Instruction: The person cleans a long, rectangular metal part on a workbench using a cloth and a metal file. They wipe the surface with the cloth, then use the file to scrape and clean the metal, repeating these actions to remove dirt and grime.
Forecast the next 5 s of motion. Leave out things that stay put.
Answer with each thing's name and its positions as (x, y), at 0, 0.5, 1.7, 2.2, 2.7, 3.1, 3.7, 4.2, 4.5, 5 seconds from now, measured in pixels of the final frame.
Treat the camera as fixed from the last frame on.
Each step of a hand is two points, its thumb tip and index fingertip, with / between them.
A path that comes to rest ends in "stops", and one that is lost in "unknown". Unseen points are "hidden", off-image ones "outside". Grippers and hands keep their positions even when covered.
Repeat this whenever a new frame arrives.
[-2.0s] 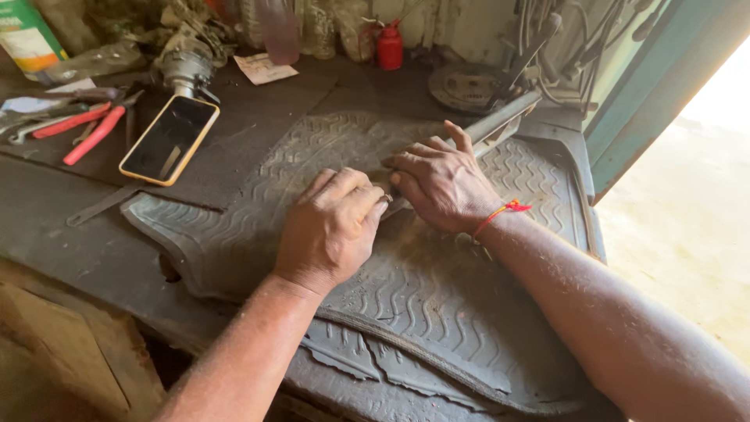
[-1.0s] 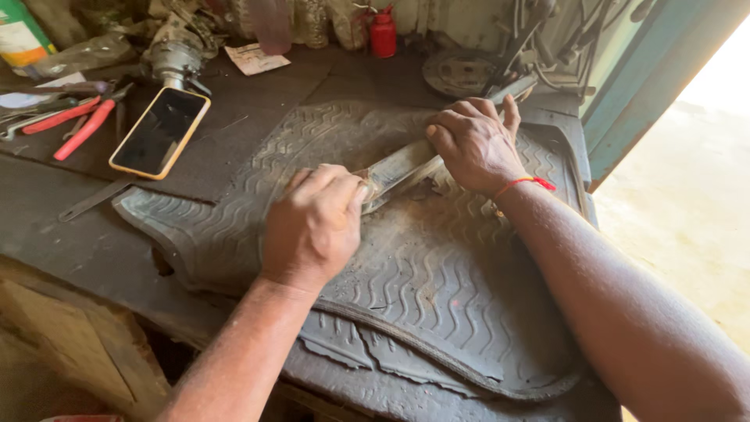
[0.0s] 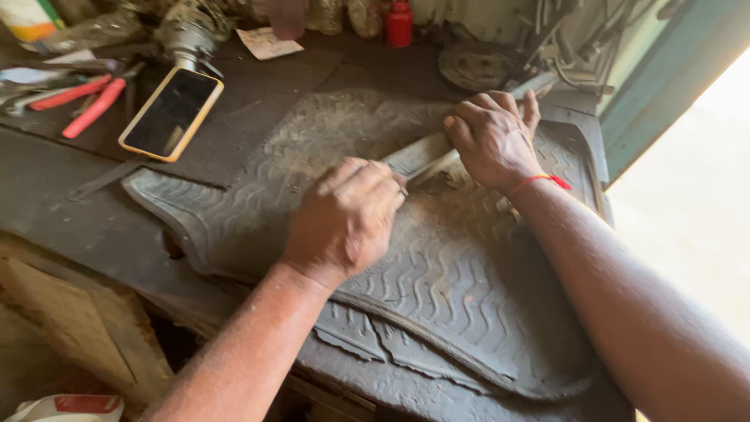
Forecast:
brown piece of abrasive cloth: (400, 183) (397, 176) (346, 168) (377, 164) (376, 166) (366, 155) (432, 111) (368, 183) (378, 179) (363, 171)
left hand: (402, 190)/(398, 183) (397, 184)/(393, 185) (328, 140)/(346, 142) (352, 145)/(364, 143) (359, 149)/(357, 145) (342, 145)/(367, 158) (372, 156)/(357, 134) (395, 215)/(369, 175) (397, 208)/(370, 175) (386, 202)/(368, 181)
right hand: (451, 122)/(453, 123) (450, 121)/(454, 125) (454, 124)/(457, 128) (407, 138)/(407, 112) (395, 180)/(389, 158) (382, 175)/(379, 158) (448, 110)/(443, 96) (383, 191)/(372, 170) (397, 185)/(387, 172) (380, 201)/(362, 188)

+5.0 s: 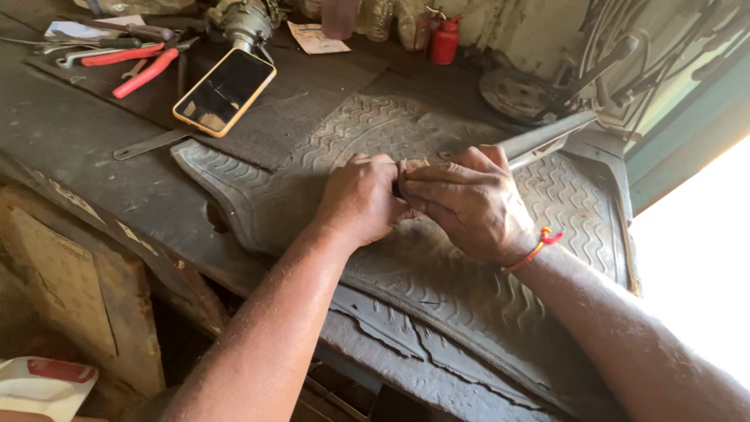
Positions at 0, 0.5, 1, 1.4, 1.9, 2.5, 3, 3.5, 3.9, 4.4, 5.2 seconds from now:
long grey metal arm with pivot end: (502, 154) (490, 154) (495, 150) (481, 158) (491, 149) (496, 152) (495, 149) (481, 158) (483, 160) (486, 157) (466, 150)
brown piece of abrasive cloth: (412, 173) (409, 184) (448, 171) (474, 150) (426, 164) (410, 178) (395, 181) (517, 126) hidden hidden (476, 122)
left hand: (420, 206)/(403, 183) (433, 216)/(397, 189) (432, 213)/(409, 179) (425, 210)/(406, 183) (429, 214)/(397, 178) (428, 214)/(395, 178) (413, 206)/(371, 132) (425, 208)/(371, 125) (426, 211)/(409, 145) (424, 203)/(418, 158) (403, 170)/(397, 134)
right hand: (424, 204)/(410, 189) (434, 203)/(417, 188) (462, 186)/(452, 179) (481, 152)/(466, 151) (435, 180)/(421, 167) (432, 182)/(411, 171) (405, 191)/(392, 172) (498, 142)/(500, 127) (501, 133)/(530, 106) (482, 146)/(538, 108) (443, 183)/(478, 118)

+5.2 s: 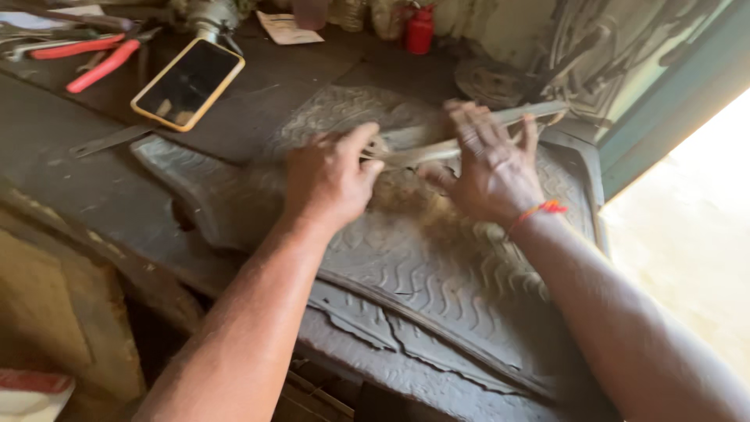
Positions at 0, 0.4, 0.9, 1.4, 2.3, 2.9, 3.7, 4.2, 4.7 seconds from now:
long grey metal arm with pivot end: (445, 141) (457, 130) (456, 131) (458, 130) (447, 126) (449, 129) (450, 130) (441, 130) (454, 129)
brown piece of abrasive cloth: (455, 111) (398, 124) (423, 120) hidden hidden hidden hidden hidden hidden
left hand: (382, 163)/(374, 125) (377, 159)/(366, 121) (379, 148)/(365, 123) (379, 148)/(365, 123) (394, 141)/(359, 124) (394, 144)/(368, 129) (398, 141)/(366, 124) (395, 142)/(363, 123) (390, 150)/(364, 128)
right hand: (423, 174)/(456, 107) (383, 201)/(408, 122) (413, 184)/(429, 116) (470, 127)/(498, 95) (450, 126)/(488, 91) (459, 118)/(516, 85) (458, 110)/(489, 113) (436, 124)/(461, 111) (406, 144)/(426, 122)

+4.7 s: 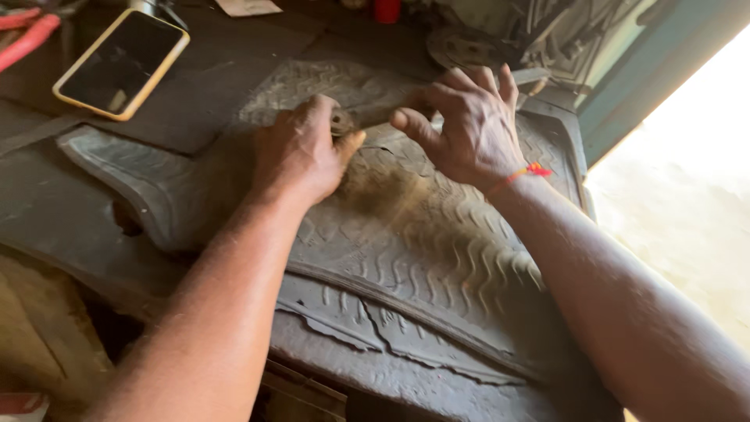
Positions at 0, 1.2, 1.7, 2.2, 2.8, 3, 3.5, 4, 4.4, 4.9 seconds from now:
long grey metal arm with pivot end: (428, 111) (451, 105) (439, 109) (439, 110) (435, 109) (434, 111) (428, 111) (457, 100) (430, 107) (417, 112)
brown piece of abrasive cloth: hidden hidden hidden hidden (529, 67) (517, 71) (438, 86) (342, 105) (469, 82) hidden
right hand: (376, 129)/(397, 104) (334, 150)/(354, 97) (464, 94)/(498, 67) (490, 76)/(519, 64) (494, 78)/(530, 61) (483, 86)/(522, 64) (494, 62)/(522, 65) (333, 181)/(349, 92) (438, 126)/(463, 80) (453, 99)/(421, 104)

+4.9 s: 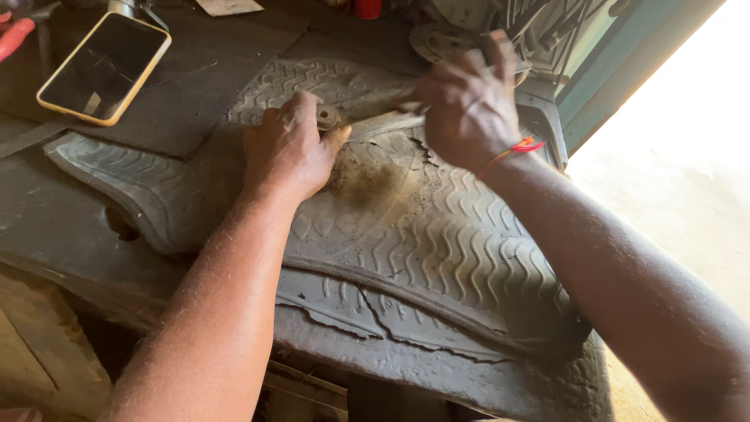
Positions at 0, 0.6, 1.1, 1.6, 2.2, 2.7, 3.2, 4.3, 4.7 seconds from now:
long grey metal arm with pivot end: (404, 105) (409, 108) (429, 97) (405, 108) (411, 108) (428, 101) (433, 100) (436, 99) (425, 107)
brown piece of abrasive cloth: hidden hidden hidden hidden hidden hidden (356, 101) (340, 108) (483, 65)
left hand: (349, 130)/(317, 107) (345, 132)/(312, 112) (346, 131)/(313, 109) (342, 135)/(313, 113) (341, 138)/(313, 116) (342, 139)/(314, 115) (347, 138)/(316, 112) (340, 141)/(316, 123) (360, 132)/(333, 111)
right hand: (439, 93)/(408, 98) (420, 103)/(422, 96) (356, 146)/(355, 120) (417, 102)/(410, 99) (438, 96)/(421, 100) (375, 143)/(368, 107) (351, 169)/(355, 100) (353, 166)/(339, 113) (491, 77)/(483, 77)

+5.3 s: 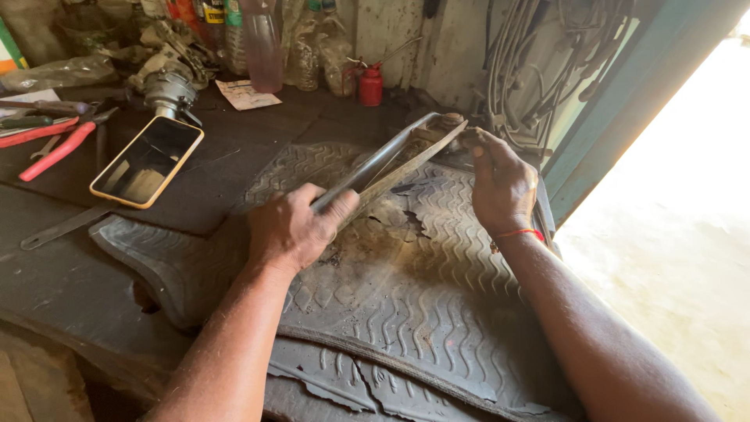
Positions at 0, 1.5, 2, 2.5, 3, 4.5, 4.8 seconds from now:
long grey metal arm with pivot end: (384, 168) (380, 170) (381, 175) (372, 178) (383, 163) (387, 158) (396, 160)
brown piece of abrasive cloth: (472, 137) hidden (435, 143) (418, 115) (360, 162) (329, 181) (341, 183)
left hand: (352, 202)/(326, 212) (341, 224)/(321, 195) (333, 225)/(321, 201) (343, 226)/(323, 203) (346, 223)/(321, 204) (341, 239)/(305, 209) (337, 241)/(310, 205)
right hand: (477, 147)/(478, 131) (419, 185)/(403, 166) (442, 173)/(430, 156) (426, 135)/(415, 124) (350, 193)/(356, 165) (326, 207)/(328, 181) (342, 199)/(336, 172)

